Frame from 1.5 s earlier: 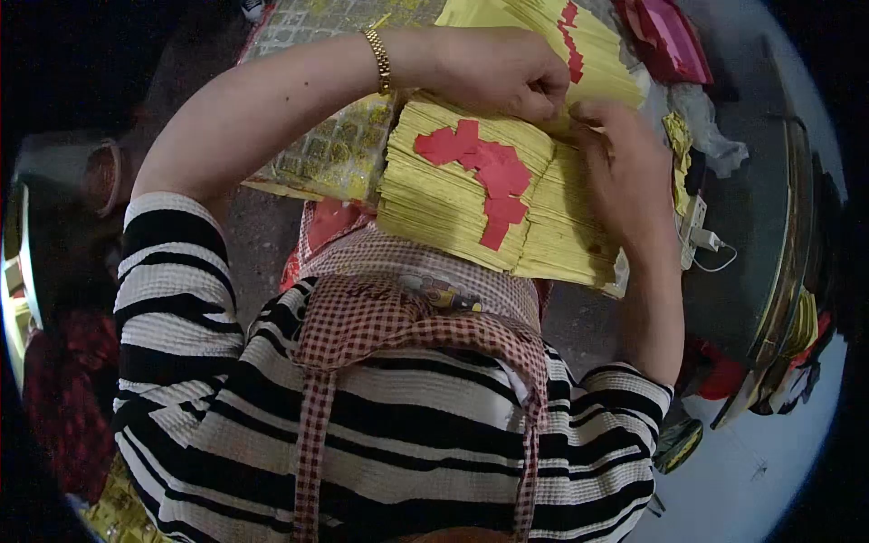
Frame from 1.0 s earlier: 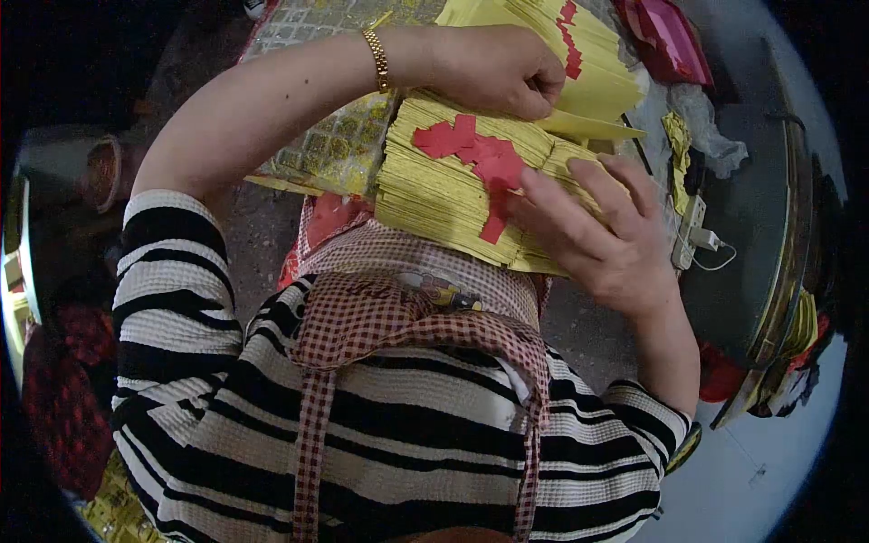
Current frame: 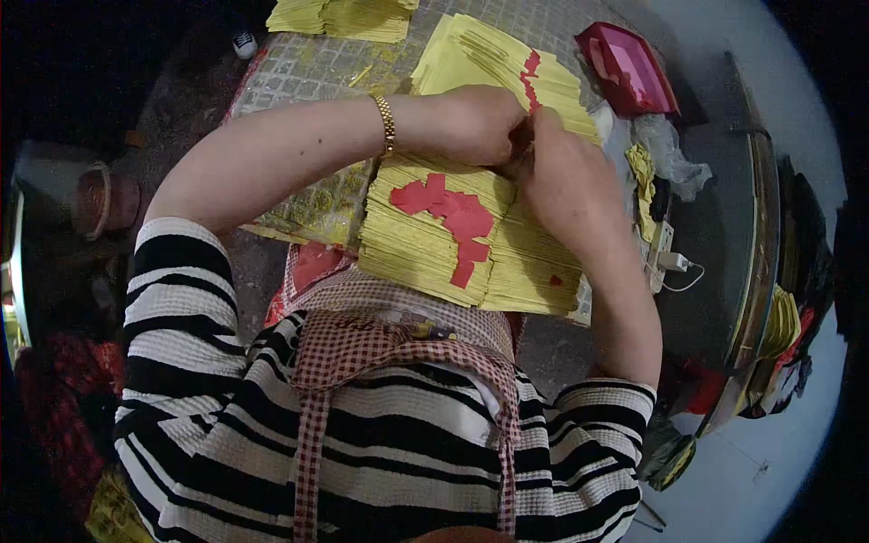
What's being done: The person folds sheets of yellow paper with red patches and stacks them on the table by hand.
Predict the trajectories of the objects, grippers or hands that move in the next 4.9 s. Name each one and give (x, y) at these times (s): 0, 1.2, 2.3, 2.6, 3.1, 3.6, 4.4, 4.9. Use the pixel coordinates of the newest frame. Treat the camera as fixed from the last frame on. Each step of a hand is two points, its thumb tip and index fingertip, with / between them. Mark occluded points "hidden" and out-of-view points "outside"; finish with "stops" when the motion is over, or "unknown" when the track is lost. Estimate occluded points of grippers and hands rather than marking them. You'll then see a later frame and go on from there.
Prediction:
folded yellow paper sheet: (508, 168) (549, 133) hidden hidden hidden hidden hidden hidden
folded yellow paper sheet: hidden hidden (549, 176) (548, 177) (510, 165) (536, 154) (551, 150) hidden
small red paper square: hidden hidden hidden (509, 241) (530, 156) (528, 154) hidden hidden
left hand: (509, 152)/(496, 146) (538, 122)/(530, 100) (503, 165)/(493, 167) (503, 166)/(489, 168) (507, 150)/(494, 150) (513, 158)/(505, 154) (519, 131)/(513, 128) (500, 158)/(488, 153)
right hand: (537, 171)/(546, 139) (537, 185)/(537, 182) (513, 247)/(494, 233) (528, 263)/(520, 242) (541, 175)/(541, 157) (549, 167)/(556, 141) (532, 197)/(533, 183) (546, 172)/(548, 155)

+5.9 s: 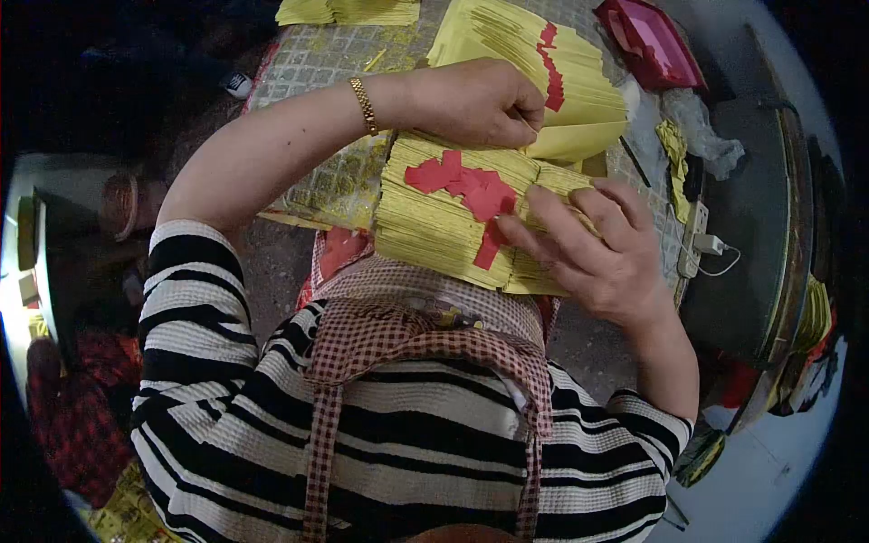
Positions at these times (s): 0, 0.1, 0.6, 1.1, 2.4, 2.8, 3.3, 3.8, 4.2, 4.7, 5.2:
folded yellow paper sheet: (570, 141) (571, 141) (568, 136) (544, 148) (565, 133) (559, 142) (559, 121) hidden hidden hidden hidden
folded yellow paper sheet: hidden hidden hidden hidden hidden hidden hidden (539, 131) (547, 142) (571, 152) (557, 138)
small red paper square: hidden (504, 205) (583, 146) (549, 127) hidden hidden (558, 93) (555, 99) hidden hidden hidden
small red paper square: hidden hidden hidden hidden hidden hidden hidden hidden (502, 235) (501, 219) (575, 119)
left hand: (525, 137)/(518, 137) (523, 136)/(516, 137) (523, 124)/(514, 124) (526, 138)/(516, 136) (536, 140)/(530, 135) (535, 142)/(519, 131) (553, 76)/(547, 58) (512, 112)/(502, 112) (530, 136)/(519, 137) (529, 135)/(516, 136) (535, 127)/(524, 125)
right hand: (544, 239)/(525, 216) (539, 243)/(513, 220) (587, 201)/(591, 151) (573, 158)/(568, 128) (558, 152)/(568, 115) (580, 155)/(585, 128) (549, 187)/(563, 179) (569, 146)/(569, 126) (565, 147)/(563, 125) (548, 240)/(525, 215) (589, 175)/(590, 123)

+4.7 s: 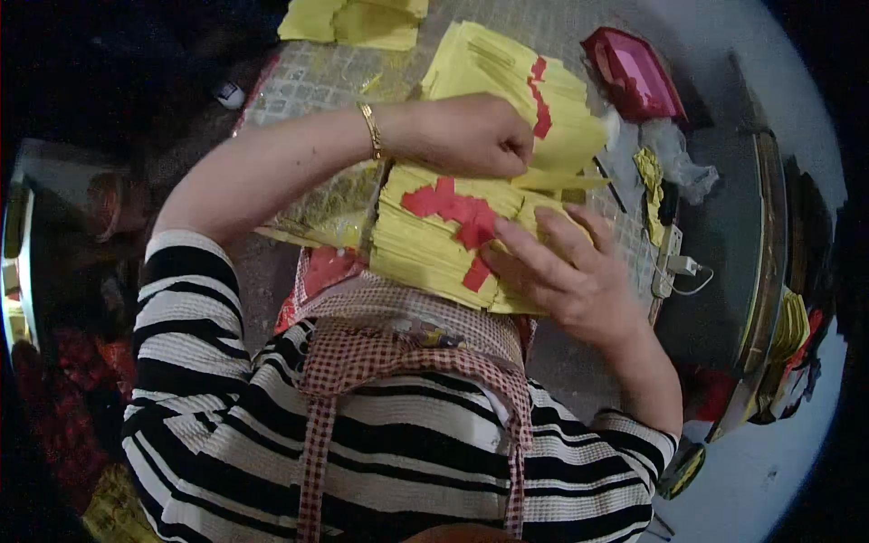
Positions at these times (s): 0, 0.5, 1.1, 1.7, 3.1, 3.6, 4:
folded yellow paper sheet: (554, 181) (541, 167) (543, 171) (546, 159) hidden hidden hidden
folded yellow paper sheet: hidden hidden hidden hidden (542, 176) (525, 162) (530, 156)
small red paper square: (486, 242) (559, 150) (528, 158) hidden (536, 129) stops
left hand: (516, 164)/(503, 165) (521, 156)/(511, 154) (511, 170)/(499, 161) (525, 170)/(511, 170) (518, 178)/(516, 173) (502, 138)/(484, 144) (512, 143)/(492, 145)
right hand: (531, 262)/(511, 238) (570, 202)/(572, 155) (564, 169)/(565, 139) (562, 175)/(560, 154) (564, 190)/(557, 176) (555, 186)/(551, 158) (564, 178)/(565, 151)

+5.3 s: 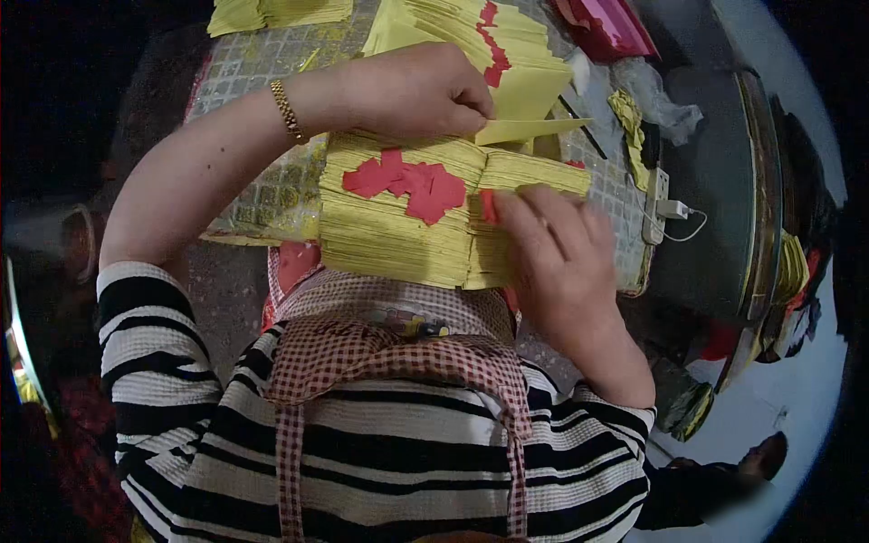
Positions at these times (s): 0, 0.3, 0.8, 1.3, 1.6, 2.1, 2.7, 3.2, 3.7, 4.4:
folded yellow paper sheet: (519, 130) (506, 123) (488, 132) (509, 125) (529, 123) (518, 104) (527, 121) (507, 101) hidden hidden
folded yellow paper sheet: hidden hidden hidden hidden hidden hidden hidden hidden (494, 120) (526, 132)
small red paper square: (489, 206) (538, 134) (497, 114) (494, 114) (498, 115) (500, 122) (496, 99) (492, 80) (490, 77) hidden
left hand: (469, 126)/(459, 127) (478, 113)/(465, 110) (472, 117)/(457, 115) (475, 127)/(453, 124) (489, 115)/(486, 105) (482, 118)/(481, 112) (483, 126)/(462, 128) (490, 74)/(480, 66) (462, 102)/(448, 100) (476, 126)/(466, 128)
right hand: (508, 236)/(506, 210) (543, 154)/(548, 138) (517, 137)/(513, 117) (535, 158)/(527, 110) (530, 243)/(493, 174) (525, 133)/(531, 95) (558, 215)/(563, 179) (506, 158)/(515, 152) (523, 138)/(519, 112) (532, 228)/(529, 203)

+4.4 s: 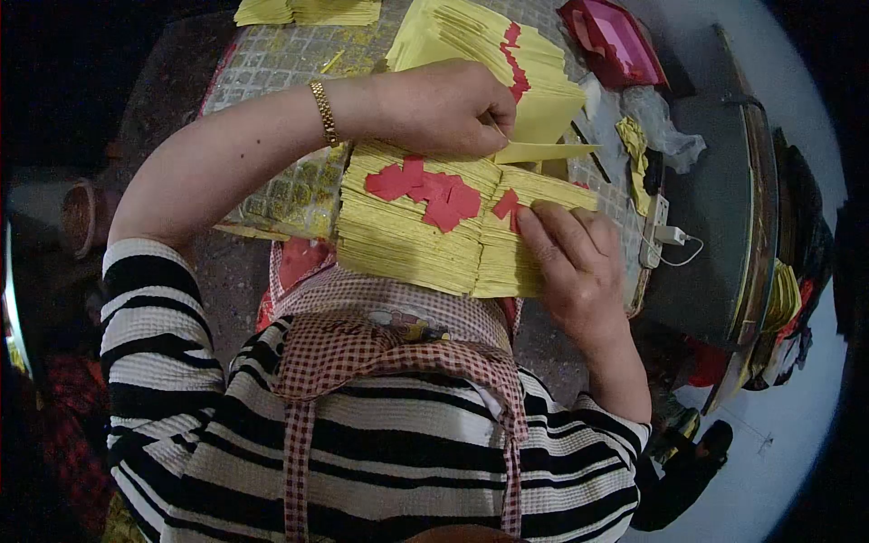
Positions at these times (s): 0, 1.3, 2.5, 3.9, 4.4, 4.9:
folded yellow paper sheet: (540, 152) (524, 145) (537, 144) hidden hidden hidden
folded yellow paper sheet: hidden hidden hidden (506, 137) (521, 148) (537, 146)
small red paper square: (517, 219) (509, 127) hidden (511, 103) hidden hidden
small red paper square: hidden (530, 214) (530, 214) (530, 214) (530, 214) (522, 182)
left hand: (494, 142)/(484, 143) (496, 144)/(488, 137) (505, 143)/(493, 141) (469, 126)/(456, 117) (492, 133)/(485, 131) (486, 135)/(478, 133)
right hand: (538, 243)/(538, 219) (548, 137)/(556, 104) (533, 226)/(533, 199) (535, 163)/(533, 129) (550, 167)/(547, 140) (564, 203)/(570, 192)

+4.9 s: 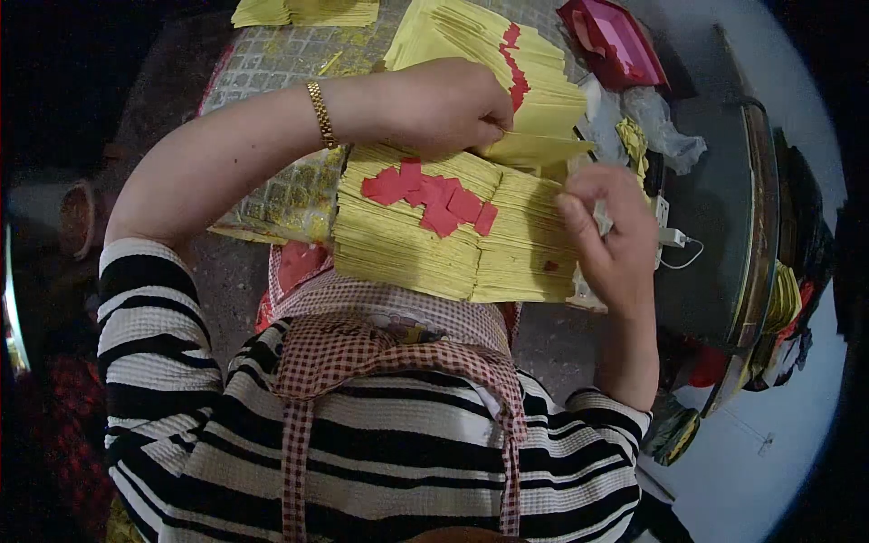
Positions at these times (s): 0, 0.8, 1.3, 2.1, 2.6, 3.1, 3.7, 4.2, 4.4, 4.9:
folded yellow paper sheet: (536, 149) (511, 147) (503, 142) hidden hidden hidden hidden hidden hidden hidden
folded yellow paper sheet: hidden hidden hidden (507, 140) (535, 154) (507, 143) (526, 130) (523, 138) (517, 142) (547, 103)
small red paper square: (521, 186) (506, 138) (509, 125) (513, 106) hidden hidden hidden hidden hidden hidden
small red paper square: (485, 219) (485, 219) (485, 219) (485, 219) (485, 219) (534, 143) (508, 137) hidden hidden hidden
left hand: (485, 139)/(476, 136) (507, 120)/(495, 129) (496, 123)/(480, 119) (477, 123)/(461, 120) (491, 139)/(482, 144) (488, 131)/(474, 130) (495, 144)/(479, 140) (494, 150)/(485, 146) (498, 129)/(495, 125) (514, 106)/(514, 94)
right hand: (564, 208)/(570, 197) (532, 156)/(533, 118) (526, 162)/(521, 130) (532, 158)/(530, 133) (520, 225)/(520, 201) (536, 166)/(538, 155) (537, 148)/(540, 115) (534, 158)/(536, 126) (535, 165)/(531, 136) (520, 152)/(523, 149)

